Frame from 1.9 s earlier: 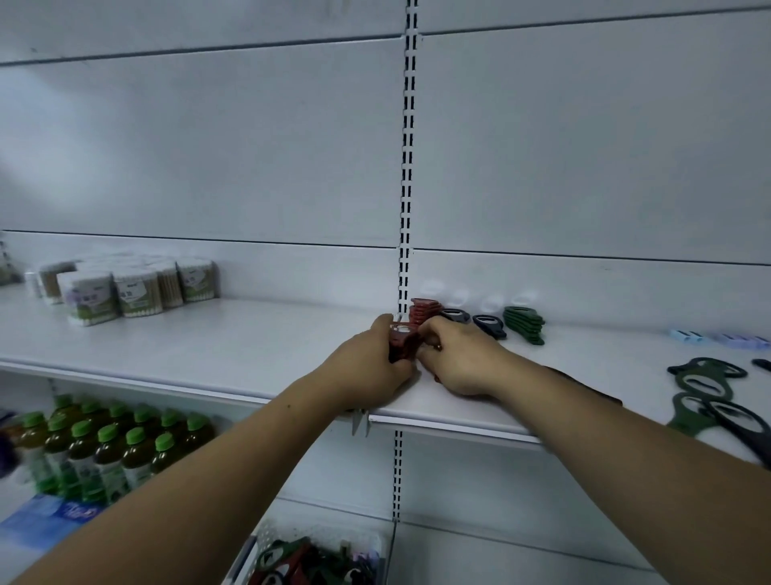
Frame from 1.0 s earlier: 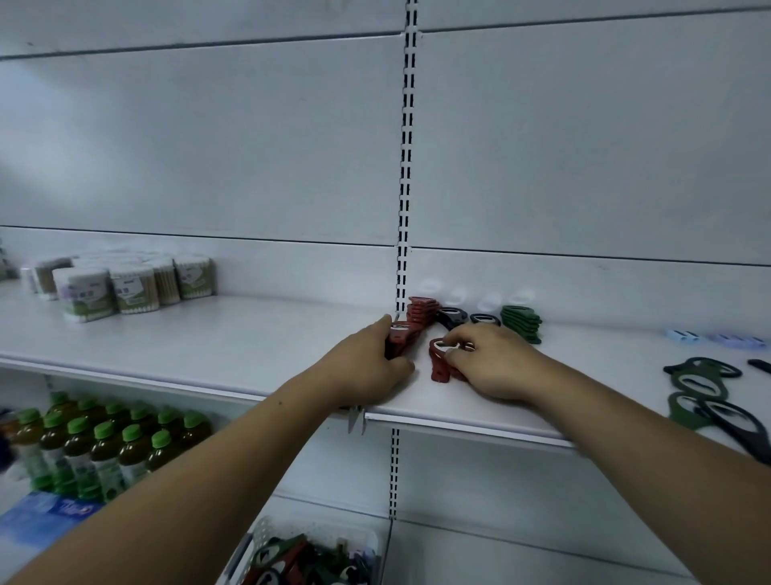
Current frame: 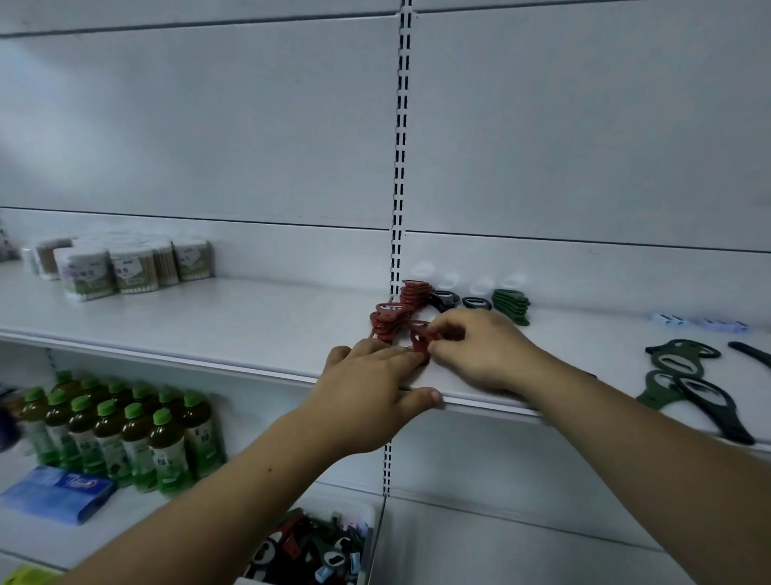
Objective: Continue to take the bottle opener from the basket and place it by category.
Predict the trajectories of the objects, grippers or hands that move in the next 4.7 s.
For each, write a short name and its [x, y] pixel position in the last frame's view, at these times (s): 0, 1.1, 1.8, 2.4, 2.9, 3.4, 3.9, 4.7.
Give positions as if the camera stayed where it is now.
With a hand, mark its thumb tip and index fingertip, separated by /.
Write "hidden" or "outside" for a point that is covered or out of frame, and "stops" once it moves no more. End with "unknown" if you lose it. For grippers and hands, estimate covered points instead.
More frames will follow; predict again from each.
short stack of red bottle openers: [420, 338] [422, 335] [421, 346] [409, 354] [417, 351] [415, 349] [422, 330] [414, 333]
left hand: [442, 385]/[432, 339] [445, 395]/[436, 330] [430, 365]/[432, 343] [420, 372]/[419, 355] [414, 365]/[417, 346] [403, 325]/[379, 273] [407, 315]/[396, 313] [389, 314]/[390, 306]
right hand: [426, 342]/[420, 330] [438, 353]/[423, 344] [413, 336]/[420, 332] [416, 352]/[414, 347] [422, 352]/[413, 331] [399, 371]/[409, 353] [404, 344]/[420, 334] [399, 327]/[393, 303]

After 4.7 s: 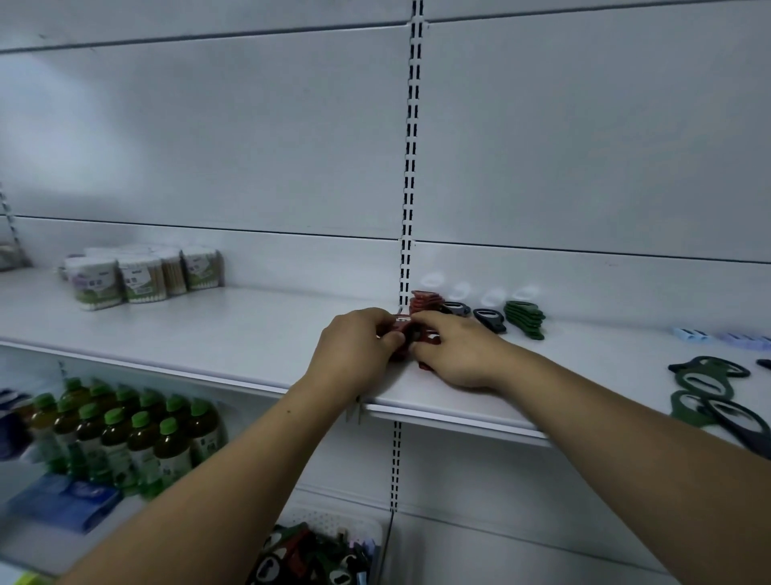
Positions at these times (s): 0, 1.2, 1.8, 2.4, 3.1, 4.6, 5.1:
black bottle opener: [582, 385] [582, 385] [620, 389] [651, 392] [707, 377] [763, 357] [750, 361]
black bottle opener: [743, 423] [743, 423] [743, 423] [750, 404] [682, 362] [701, 345] [690, 352]
black bottle opener: [765, 363] [765, 363] [765, 363] [765, 363] hidden [745, 341] [647, 341]
black bottle opener: [710, 367] [710, 367] [710, 367] [710, 367] [710, 367] [710, 367] [727, 367]
left hand: [398, 327]/[400, 319] [420, 336]/[394, 291] [629, 393]/[614, 369] [593, 384]/[587, 369] [630, 305]/[660, 353] [664, 349]/[691, 332] [677, 321]/[692, 335]
right hand: [409, 341]/[403, 315] [457, 341]/[461, 309] [727, 373]/[709, 343] [730, 414]/[731, 414] [698, 363]/[677, 321] outside [701, 337]/[670, 327]

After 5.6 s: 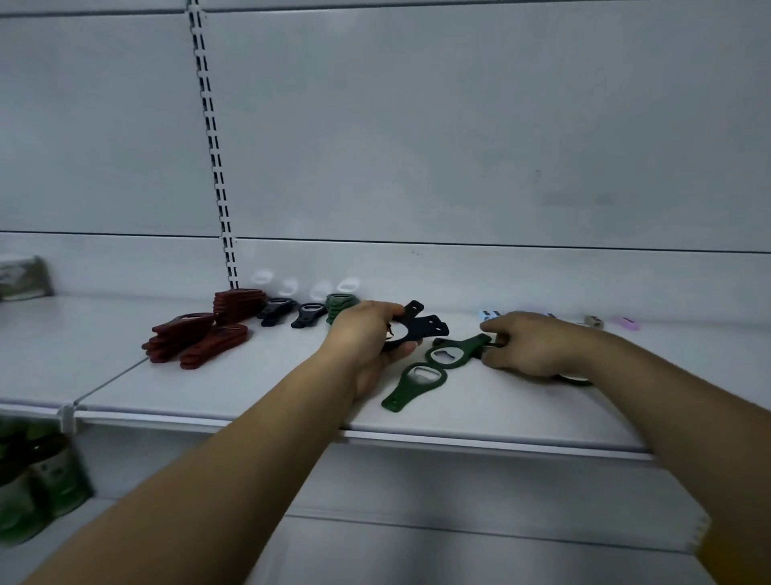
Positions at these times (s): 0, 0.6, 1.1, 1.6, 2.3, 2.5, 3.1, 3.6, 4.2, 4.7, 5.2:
black bottle opener: [407, 326] [407, 323] [427, 348] [412, 331] [438, 345] [413, 339] [298, 298] [268, 295] stops
black bottle opener: [416, 328] [414, 331] [433, 347] [416, 329] [442, 343] [416, 337] [298, 295] [268, 291] [266, 301] stops
black bottle opener: [419, 326] [417, 327] [436, 343] [418, 326] [445, 341] [418, 334] [290, 292] [260, 288] [259, 297] stops
black bottle opener: [494, 341] [451, 328] [446, 321] [426, 323] [447, 338] [416, 332] [308, 290] [281, 288] [277, 296] stops
left hand: [395, 317]/[408, 312] [403, 306]/[416, 312] [437, 320]/[436, 328] [409, 291]/[424, 301] [421, 316]/[432, 323] [405, 317]/[413, 321] [244, 261]/[246, 265] [196, 333]/[210, 303] [199, 346]/[213, 315] [189, 346]/[212, 314] [192, 345]/[211, 315]
right hand: [478, 355]/[493, 355] [462, 320]/[444, 310] [429, 290]/[435, 248] [423, 305]/[409, 298] [437, 357]/[423, 297] [415, 342]/[398, 319] [312, 294]/[315, 299] [280, 295]/[283, 300] [256, 303]/[274, 303] [254, 305]/[274, 303] [248, 307]/[267, 301]

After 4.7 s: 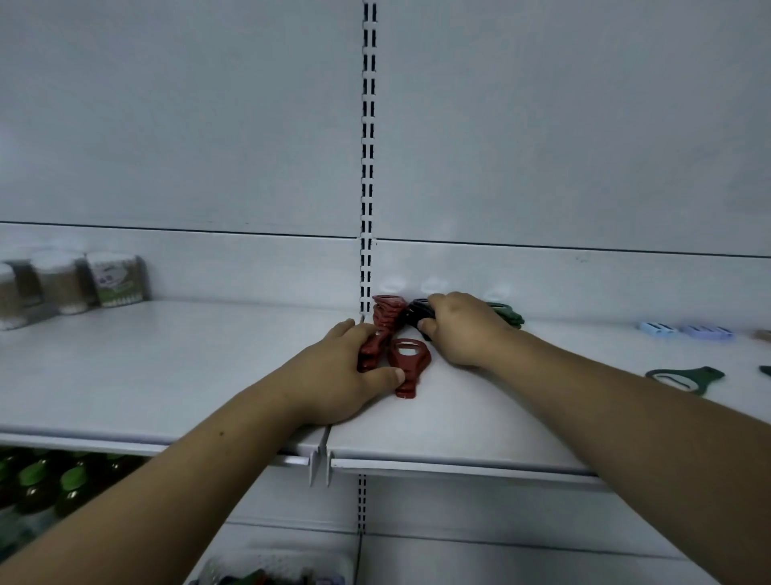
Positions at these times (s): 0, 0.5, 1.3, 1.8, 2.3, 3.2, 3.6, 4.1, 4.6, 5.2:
green bottle opener: [698, 429] [698, 429] [698, 429] [679, 412] [649, 411] [658, 361] [643, 364] [633, 357] [612, 381] [564, 331]
green bottle opener: [687, 379] [687, 379] [687, 379] [682, 376] [653, 347] [662, 373] [645, 370] [634, 361] [614, 386] [565, 336]
green bottle opener: [765, 370] [765, 370] [765, 370] [765, 370] hidden hidden [767, 399] [606, 340] [588, 373] [550, 325]
left hand: [402, 371]/[378, 328] [406, 370]/[380, 329] [490, 353]/[452, 294] [717, 408]/[667, 395] [635, 338]/[619, 337] [636, 351]/[633, 320] [607, 348]/[632, 339] [614, 335]/[607, 317] [556, 360]/[582, 359] [513, 333]/[502, 331]
right hand: [419, 317]/[432, 314] [412, 320]/[422, 312] [520, 310]/[528, 275] [709, 380]/[670, 363] [681, 349]/[657, 323] [697, 338]/[684, 324] [759, 390]/outside [660, 332]/[651, 334] [640, 404]/[597, 346] [595, 340]/[572, 332]

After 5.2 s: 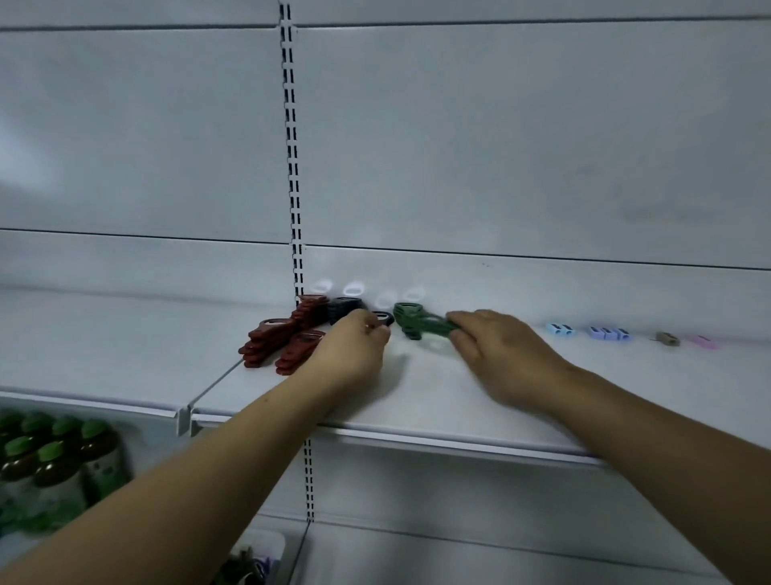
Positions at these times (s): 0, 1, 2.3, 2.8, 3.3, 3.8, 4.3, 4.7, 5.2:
left hand: [384, 323]/[384, 323] [435, 376]/[415, 362] outside outside outside/[183, 547] outside/[196, 542] outside/[195, 550] outside/[195, 541] outside/[199, 556]
right hand: [449, 330]/[443, 325] [428, 335]/[441, 334] outside/[292, 491] outside outside/[223, 545] outside/[213, 558] outside/[210, 561] [222, 576]/[214, 545] [227, 576]/[226, 544]

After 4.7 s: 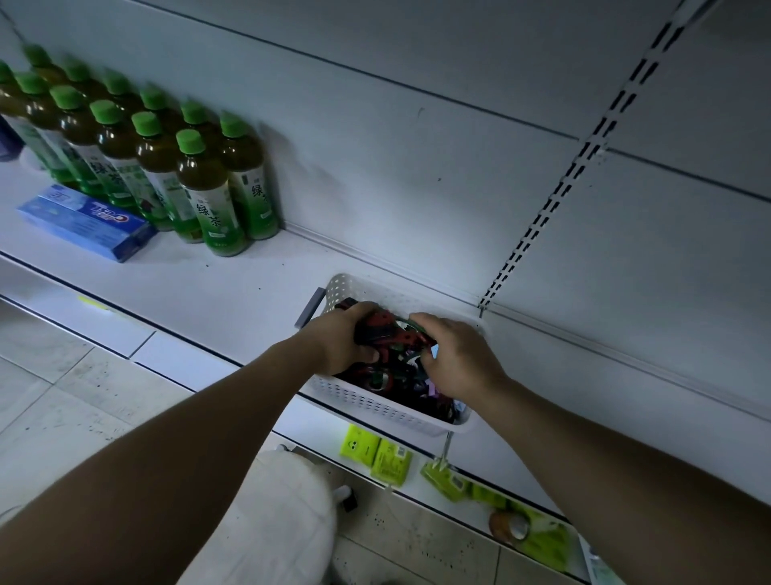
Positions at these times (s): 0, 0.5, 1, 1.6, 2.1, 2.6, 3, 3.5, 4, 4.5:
bunch of black and red bottle openers: [371, 329] [379, 334] [380, 320] [370, 296] [481, 389] hidden hidden hidden hidden hidden
bunch of red, green and black bottle openers: [423, 339] [426, 340] [434, 329] [445, 294] [754, 558] hidden hidden hidden hidden hidden
left hand: [376, 353]/[378, 300] [383, 380]/[381, 316] [370, 337]/[372, 309] [373, 319]/[369, 283] [469, 446]/[484, 360] unknown
right hand: [425, 349]/[410, 314] [428, 350]/[420, 315] [432, 339]/[425, 304] [445, 299]/[443, 264] [744, 513]/outside unknown

